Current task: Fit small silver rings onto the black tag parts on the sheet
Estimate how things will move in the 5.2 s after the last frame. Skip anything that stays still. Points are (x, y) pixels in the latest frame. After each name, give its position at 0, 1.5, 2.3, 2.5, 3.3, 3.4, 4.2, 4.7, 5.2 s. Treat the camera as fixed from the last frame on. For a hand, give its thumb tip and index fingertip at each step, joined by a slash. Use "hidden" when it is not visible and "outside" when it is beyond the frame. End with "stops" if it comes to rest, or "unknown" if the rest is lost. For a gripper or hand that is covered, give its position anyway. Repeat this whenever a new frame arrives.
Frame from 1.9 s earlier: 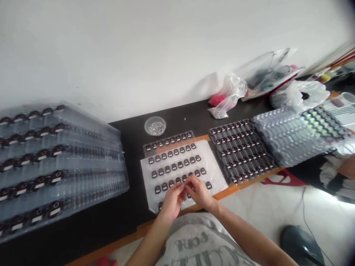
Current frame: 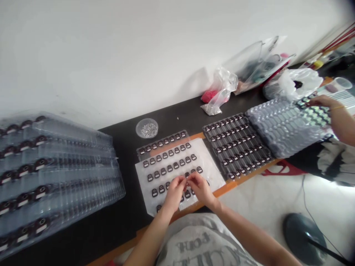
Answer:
small silver ring: (186, 179) (189, 155) (189, 156) hidden hidden hidden hidden hidden hidden
left hand: (188, 179)/(188, 182) (188, 157)/(189, 159) (188, 157)/(189, 159) (185, 161)/(187, 161) (156, 198)/(159, 193) (152, 199)/(155, 194) (146, 175)/(151, 175) (170, 176)/(171, 177) (181, 183)/(181, 185)
right hand: (189, 181)/(188, 181) (207, 178)/(205, 177) (207, 178)/(206, 177) (205, 177)/(203, 175) (148, 133)/(148, 134) (148, 134)/(148, 134) (146, 154)/(144, 156) (174, 177)/(172, 179) (182, 182)/(183, 184)

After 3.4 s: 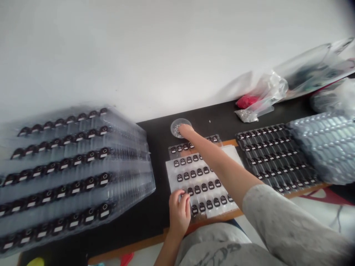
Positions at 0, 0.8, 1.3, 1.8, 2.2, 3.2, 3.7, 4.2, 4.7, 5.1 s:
small silver ring: hidden hidden hidden (215, 186) (216, 186) (217, 185) (217, 185) (217, 186) (210, 187) (179, 150)
left hand: (188, 200)/(191, 196) (183, 175)/(187, 175) (206, 181)/(207, 182) (219, 190)/(217, 192) (218, 190)/(217, 193) (218, 188)/(216, 190) (218, 187)/(216, 190) (219, 187)/(217, 189) (210, 188)/(210, 190) (190, 193)/(190, 195)
right hand: (181, 133)/(181, 133) (185, 154)/(182, 155) (210, 182)/(207, 184) (217, 188)/(217, 191) (219, 189)/(217, 191) (220, 188)/(220, 189) (221, 187)/(219, 189) (221, 188)/(219, 189) (213, 189)/(212, 190) (184, 155)/(179, 153)

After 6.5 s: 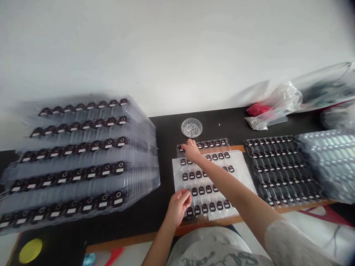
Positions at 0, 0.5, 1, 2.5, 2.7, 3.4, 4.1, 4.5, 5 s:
left hand: (189, 192)/(190, 196) (189, 192)/(190, 196) (189, 192)/(190, 196) (189, 192)/(190, 196) (197, 190)/(196, 193) (220, 170)/(220, 171) (221, 169)/(218, 171) (221, 169)/(219, 170) (218, 172)/(219, 170)
right hand: (187, 150)/(182, 148) (186, 148)/(182, 148) (186, 149)/(182, 148) (190, 148)/(185, 147) (211, 157)/(205, 155) (253, 195)/(247, 191) (257, 198)/(251, 195) (254, 198)/(249, 194) (252, 197)/(247, 194)

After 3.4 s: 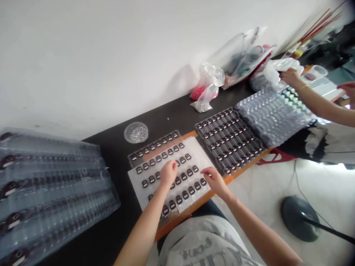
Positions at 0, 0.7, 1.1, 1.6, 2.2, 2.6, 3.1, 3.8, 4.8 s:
left hand: (176, 164)/(177, 165) (177, 163)/(178, 165) (177, 163)/(178, 164) (176, 166)/(179, 164) (171, 171)/(174, 170) (167, 178)/(171, 175) (166, 183)/(169, 179) (170, 183)/(171, 184) (172, 184)/(173, 185)
right hand: (206, 175)/(201, 174) (211, 176)/(207, 175) (209, 176)/(205, 175) (207, 177)/(203, 175) (196, 177)/(192, 177) (175, 184)/(173, 185) stops

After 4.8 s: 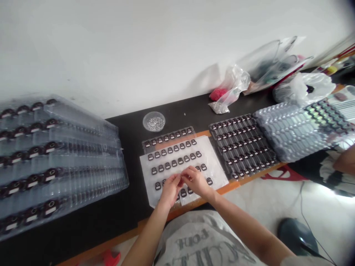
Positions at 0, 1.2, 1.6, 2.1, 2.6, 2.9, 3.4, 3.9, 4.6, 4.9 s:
left hand: (182, 175)/(183, 177) (186, 176)/(186, 177) (186, 174)/(185, 176) (185, 173)/(185, 175) (186, 173)/(186, 175) (185, 172)/(186, 174) (185, 171)/(185, 173) (185, 173)/(185, 175) (187, 176)/(186, 179) (183, 168)/(183, 169)
right hand: (185, 177)/(182, 177) (189, 176)/(186, 178) (187, 175)/(185, 175) (187, 173)/(185, 174) (187, 173)/(186, 174) (187, 172)/(185, 173) (187, 172)/(183, 172) (187, 173)/(185, 175) (189, 174)/(186, 177) (191, 173)/(190, 174)

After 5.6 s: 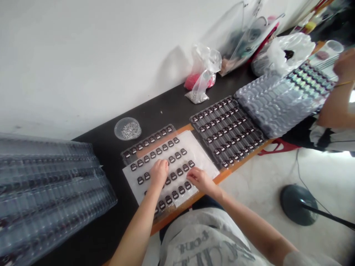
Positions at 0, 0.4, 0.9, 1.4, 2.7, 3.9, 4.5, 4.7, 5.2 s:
left hand: (166, 163)/(168, 165) (165, 163)/(167, 164) (166, 163)/(167, 164) (166, 166)/(169, 164) (160, 178)/(162, 178) (163, 179)/(165, 180) (163, 182)/(165, 182) stops
right hand: (189, 177)/(188, 179) (189, 177)/(188, 179) (189, 177)/(188, 179) (188, 177)/(187, 179) (166, 176)/(166, 179) (166, 178)/(165, 179) (166, 181)/(165, 182) stops

